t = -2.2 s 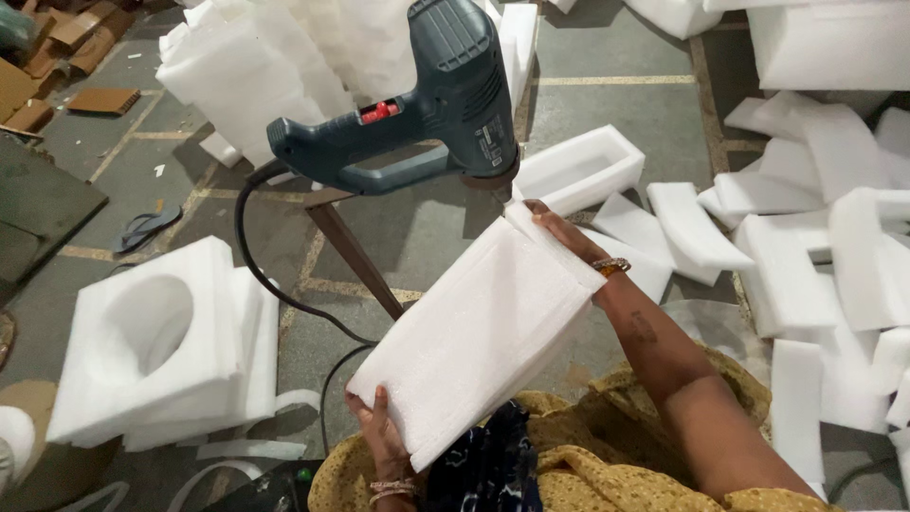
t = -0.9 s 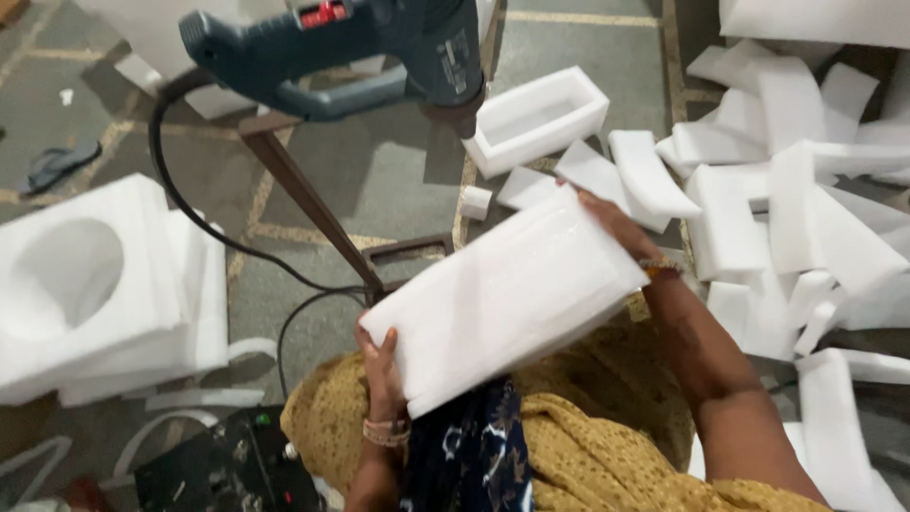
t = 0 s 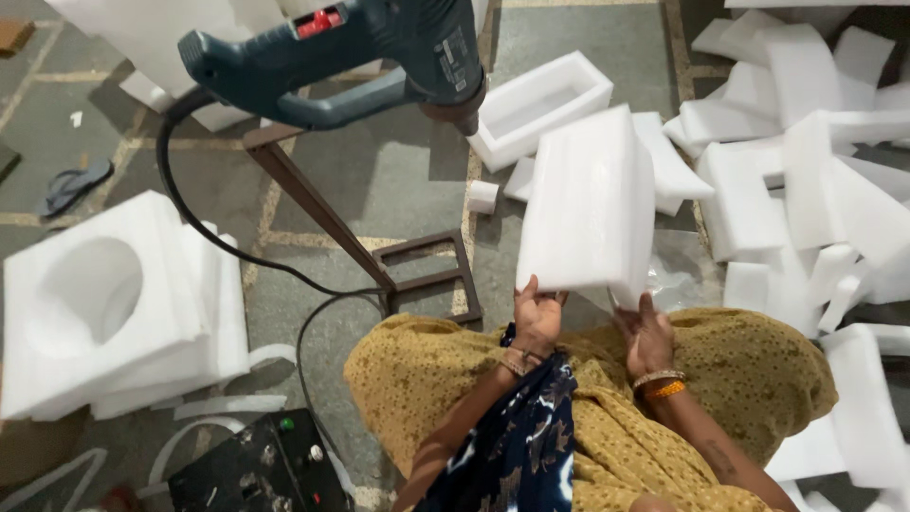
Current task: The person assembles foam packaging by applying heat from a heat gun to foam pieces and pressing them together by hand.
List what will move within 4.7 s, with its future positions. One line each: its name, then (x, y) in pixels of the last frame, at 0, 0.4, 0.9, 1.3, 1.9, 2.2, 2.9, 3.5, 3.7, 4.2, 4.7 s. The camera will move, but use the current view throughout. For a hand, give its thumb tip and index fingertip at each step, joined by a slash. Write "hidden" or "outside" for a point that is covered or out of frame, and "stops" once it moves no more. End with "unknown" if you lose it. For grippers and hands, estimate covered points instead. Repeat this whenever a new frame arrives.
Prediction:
long white foam box: (586, 210) (619, 207) (601, 297) (609, 257) (596, 196) (591, 173) (630, 240) (668, 250) (670, 271) (605, 328) (614, 317)
left hand: (533, 274)/(530, 264) (590, 289)/(597, 279) (458, 269)/(439, 242) (497, 236)/(476, 200) (460, 151)/(467, 138) (451, 134)/(452, 107) (523, 232)/(488, 180) (447, 247)/(488, 228) (464, 247)/(495, 247) (463, 308)/(450, 246) (475, 296)/(468, 234)
right hand: (642, 298)/(643, 295) (624, 276)/(634, 252) (727, 269)/(712, 257) (715, 216)/(736, 179) (685, 160)/(692, 146) (676, 131)/(683, 123) (723, 194)/(729, 177) (803, 271)/(838, 231) (799, 257)/(855, 209) (718, 278)/(733, 248) (560, 277)/(558, 215)

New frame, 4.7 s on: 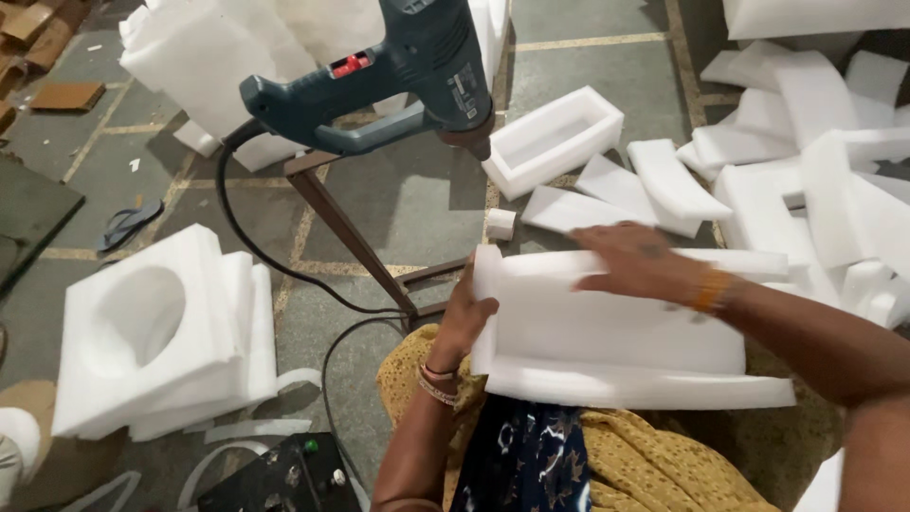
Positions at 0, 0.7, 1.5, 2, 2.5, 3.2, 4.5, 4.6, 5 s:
long white foam box: (628, 327) (616, 221) (635, 245) (695, 233) (655, 235) (544, 306) (490, 300) (506, 304) (515, 301)
left hand: (493, 306)/(486, 248) (483, 205)/(483, 163) (511, 256)/(492, 193) (571, 261)/(550, 198) (612, 215)/(589, 153) (527, 254)/(523, 203) (474, 239)/(472, 205) (488, 249)/(489, 215) (524, 258)/(542, 220)
right hand: (576, 288)/(572, 230) (527, 173)/(539, 151) (548, 212)/(549, 201) (616, 211)/(623, 208) (733, 204)/(782, 199) (604, 226)/(581, 190) (517, 209)/(503, 185) (531, 224)/(514, 193) (586, 271)/(586, 189)

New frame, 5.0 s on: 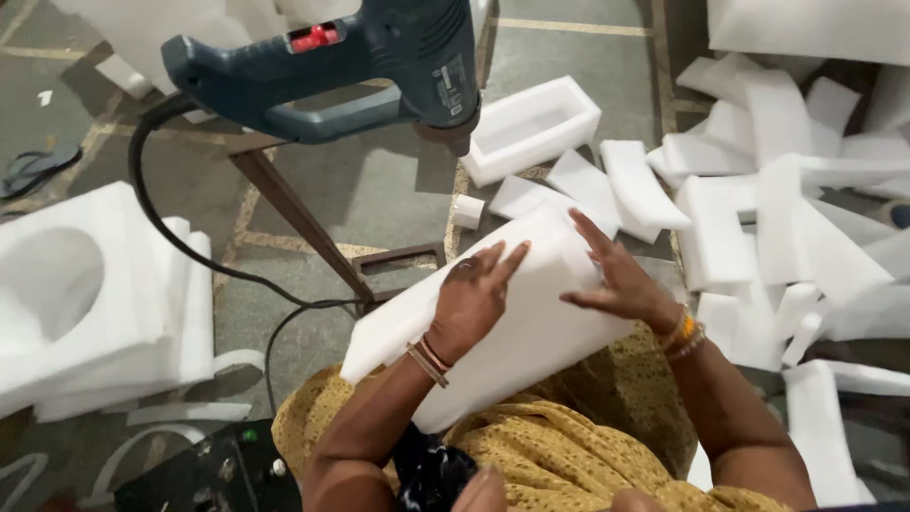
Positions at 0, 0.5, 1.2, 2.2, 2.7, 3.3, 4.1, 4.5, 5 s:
long white foam box: (491, 320) (600, 255) (626, 256) (493, 279) (492, 308) (520, 314) (531, 306) (582, 285) (480, 371)
small white foam end panel: hidden hidden hidden hidden hidden hidden (790, 350) (790, 223) (659, 344)
left hand: (504, 276)/(527, 239) (488, 325)/(460, 266) (523, 273)/(515, 219) (538, 286)/(503, 263) (544, 318)/(516, 295) (566, 324)/(540, 300) (567, 314)/(542, 290) (586, 235)/(559, 228) (517, 261)/(501, 293)
right hand: (565, 295)/(574, 211) (703, 260)/(745, 235) (693, 277)/(698, 259) (706, 313)/(710, 290) (790, 399)/(813, 396) (725, 401)/(735, 407) (780, 375)/(794, 380) (803, 271)/(847, 236) (664, 378)/(659, 318)

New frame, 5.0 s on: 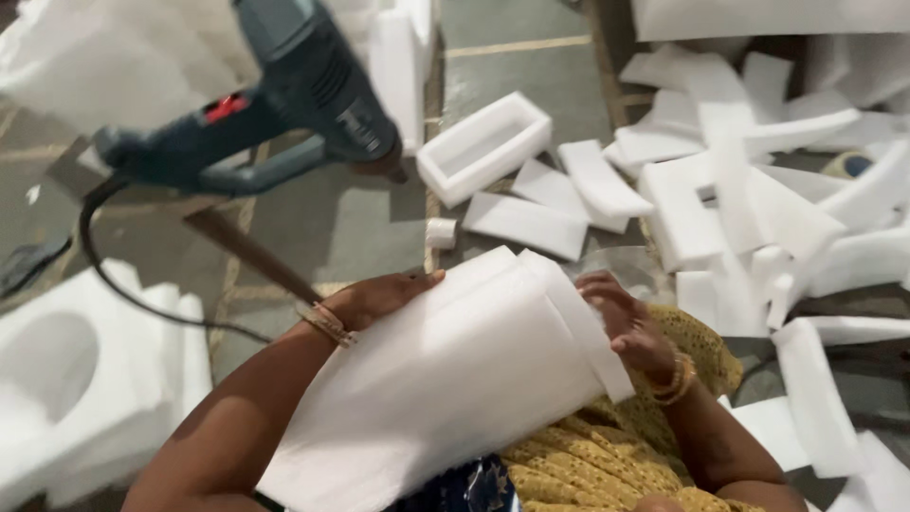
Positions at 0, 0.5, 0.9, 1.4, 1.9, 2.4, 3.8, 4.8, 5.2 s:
long white foam box: (434, 384) (422, 422) (429, 418) (426, 406) (418, 386) (419, 348) (441, 355) (603, 127) (645, 151)
small white foam end panel: (580, 321) (523, 317) (523, 318) (510, 306) (496, 279) (478, 234) (516, 260) (523, 20) (531, 98)
left hand: (443, 274)/(443, 306) (413, 342)/(429, 295) (424, 350)/(433, 318) (422, 347)/(423, 311) (415, 325)/(419, 277) (402, 280)/(415, 241) (433, 298)/(459, 246) (552, 102)/(494, 81) (582, 207)/(519, 176)
right hand: (591, 352)/(576, 298) (524, 323)/(501, 280) (505, 309)/(482, 272) (486, 295)/(466, 262) (461, 261)/(442, 251) (444, 217)/(434, 206) (480, 245)/(455, 224) (708, 207)/(696, 204) (769, 214)/(744, 203)

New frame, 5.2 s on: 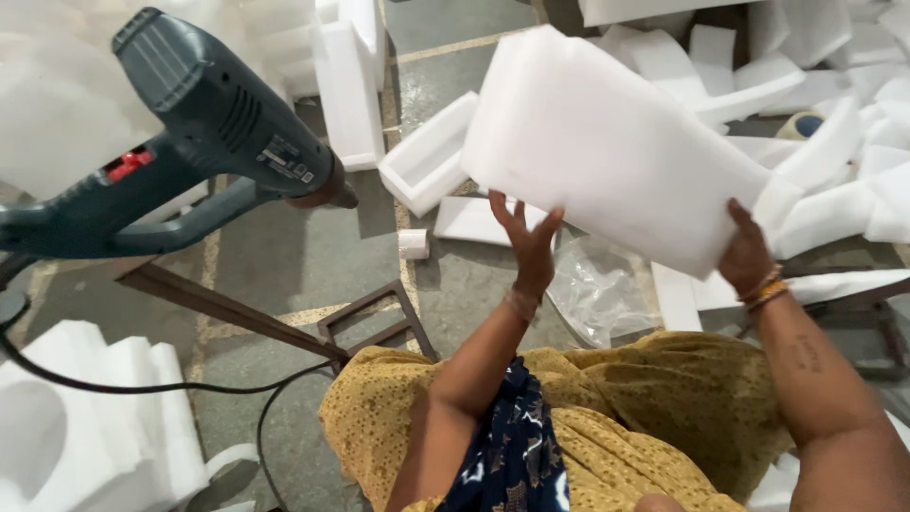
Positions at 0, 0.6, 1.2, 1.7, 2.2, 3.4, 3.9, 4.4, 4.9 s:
long white foam box: (611, 149) (589, 216) (561, 283) (547, 299) (523, 324) (493, 250) (521, 288) (534, 307) (546, 298)
small white foam end panel: (495, 102) (468, 220) (417, 303) (415, 332) (392, 347) (376, 243) (391, 310) (399, 331) (398, 335)
left hand: (554, 211)/(489, 182) (475, 302)/(440, 228) (417, 284)/(402, 255) (416, 305)/(396, 271) (388, 315)/(379, 290) (375, 208)/(365, 189) (399, 263)/(403, 250) (420, 295)/(405, 268) (345, 320)/(389, 300)
right hand: (734, 204)/(710, 193) (718, 209)/(707, 187) (665, 205)/(648, 212) (624, 211)/(607, 217) (537, 272)/(546, 255) (447, 193)/(460, 183) (448, 257)/(466, 248) (466, 271)/(478, 258) (645, 226)/(635, 212)

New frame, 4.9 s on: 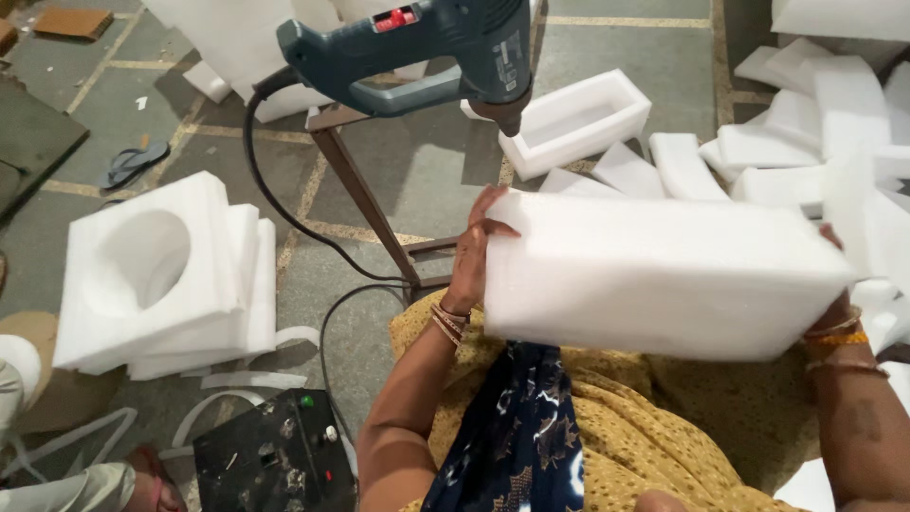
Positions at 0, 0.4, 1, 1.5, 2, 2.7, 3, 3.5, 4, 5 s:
long white foam box: (661, 274) (651, 296) (610, 176) (603, 107) (628, 169) (635, 250) (647, 226) (611, 188) (644, 211) (788, 238)
small white foam end panel: (498, 266) (493, 279) (500, 199) (500, 158) (516, 200) (503, 230) (509, 203) (478, 163) (505, 179) (572, 199)
left hand: (479, 226)/(514, 224) (496, 217)/(512, 234) (505, 162)/(512, 170) (479, 112)/(495, 116) (504, 154)/(511, 157) (522, 233)/(512, 187) (514, 209)/(497, 160) (481, 156)/(465, 116) (514, 198)/(507, 137) (594, 247)/(563, 172)
right hand: (788, 238)/(776, 222) (786, 268)/(764, 245) (563, 210)/(554, 170) (558, 142)/(546, 112) (547, 192)/(542, 165) (554, 242)/(564, 194) (543, 184)/(558, 163) (526, 126)/(548, 116) (544, 160)/(559, 147) (598, 218)/(600, 202)

